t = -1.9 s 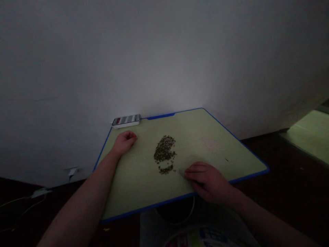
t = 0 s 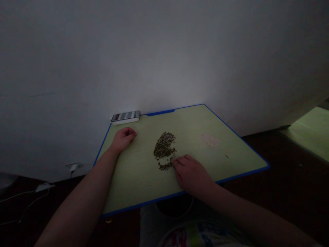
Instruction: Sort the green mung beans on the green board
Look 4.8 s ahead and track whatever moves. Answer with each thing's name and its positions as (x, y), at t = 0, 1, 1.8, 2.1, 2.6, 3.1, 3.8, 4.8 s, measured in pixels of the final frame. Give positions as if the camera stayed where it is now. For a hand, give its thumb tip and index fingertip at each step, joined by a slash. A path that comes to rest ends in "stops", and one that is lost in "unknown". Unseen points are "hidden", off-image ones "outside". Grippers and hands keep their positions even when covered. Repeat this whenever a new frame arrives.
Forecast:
clear plastic protractor: (174, 161) (181, 160) (199, 141) (186, 145) (183, 154) (180, 152) (180, 152) (181, 163)
right hand: (177, 169)/(172, 165) (184, 169)/(179, 162) (199, 147)/(196, 144) (190, 151)/(186, 146) (192, 154)/(186, 153) (188, 153)/(180, 153) (188, 151)/(181, 152) (191, 162)/(182, 162)

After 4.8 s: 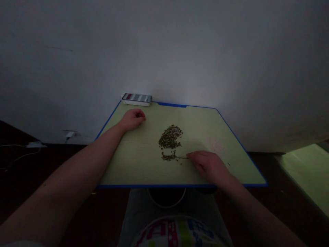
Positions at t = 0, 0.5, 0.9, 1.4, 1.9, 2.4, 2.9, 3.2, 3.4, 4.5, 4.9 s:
clear plastic protractor: (184, 158) (184, 156) (183, 158) (182, 164) (185, 161) (177, 175) (174, 171) (170, 176) (175, 180) (176, 163) (188, 163)
right hand: (195, 159)/(186, 157) (194, 158)/(185, 156) (194, 159)/(185, 157) (193, 167)/(184, 165) (191, 161)/(186, 156) (183, 173)/(176, 169) (180, 170)/(173, 165) (175, 173)/(167, 169) (181, 177)/(173, 173) (181, 175)/(174, 169) (192, 172)/(186, 166)

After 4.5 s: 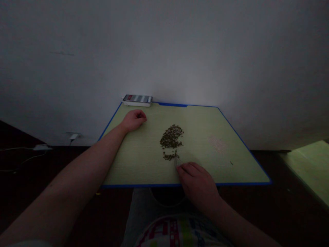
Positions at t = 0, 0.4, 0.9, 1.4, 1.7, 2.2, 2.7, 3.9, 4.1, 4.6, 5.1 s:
clear plastic protractor: (178, 163) (190, 162) (183, 163) (200, 146) (209, 144) (188, 156) (185, 158) (179, 166) (175, 166) (180, 159) (181, 160)
right hand: (183, 175)/(176, 168) (194, 172)/(188, 165) (186, 173)/(182, 167) (198, 151)/(197, 150) (208, 149)/(207, 148) (196, 160)/(188, 158) (194, 160)/(186, 159) (185, 175)/(178, 171) (180, 176)/(174, 171) (185, 170)/(179, 163) (185, 170)/(180, 163)

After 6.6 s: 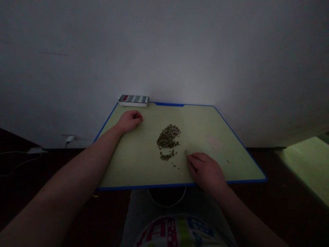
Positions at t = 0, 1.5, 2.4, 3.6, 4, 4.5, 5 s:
clear plastic protractor: (187, 154) (181, 154) (174, 157) (178, 155) (174, 156) (194, 146) (186, 151)
right hand: (190, 161)/(185, 155) (189, 157)/(182, 155) (179, 165)/(173, 159) (185, 161)/(176, 157) (180, 163)/(174, 158) (196, 151)/(192, 147) (191, 157)/(185, 152)

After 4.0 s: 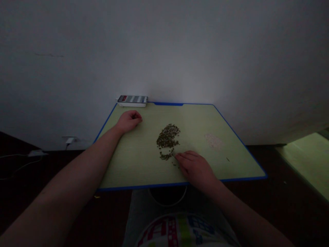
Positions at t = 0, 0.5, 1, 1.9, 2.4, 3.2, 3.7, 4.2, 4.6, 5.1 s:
clear plastic protractor: (174, 155) (194, 144) (186, 150) (188, 150) (177, 157) (175, 158) (177, 162) (176, 156) (174, 166) (175, 174)
right hand: (181, 162)/(174, 157) (196, 150)/(192, 146) (191, 156)/(185, 151) (196, 154)/(189, 150) (188, 160)/(179, 157) (182, 159)/(176, 158) (184, 162)/(177, 162) (180, 157)/(174, 155) (179, 165)/(174, 166) (180, 173)/(175, 173)

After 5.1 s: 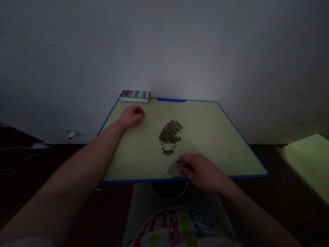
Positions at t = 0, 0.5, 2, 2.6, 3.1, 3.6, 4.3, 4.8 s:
clear plastic protractor: (177, 169) (175, 170) (169, 171) (153, 176) (173, 176) (180, 163) (171, 160) (176, 157)
right hand: (182, 169)/(177, 168) (181, 170)/(175, 167) (173, 169)/(168, 165) (163, 171)/(151, 169) (181, 172)/(171, 172) (192, 171)/(180, 165) (181, 173)/(171, 162) (185, 170)/(175, 159)

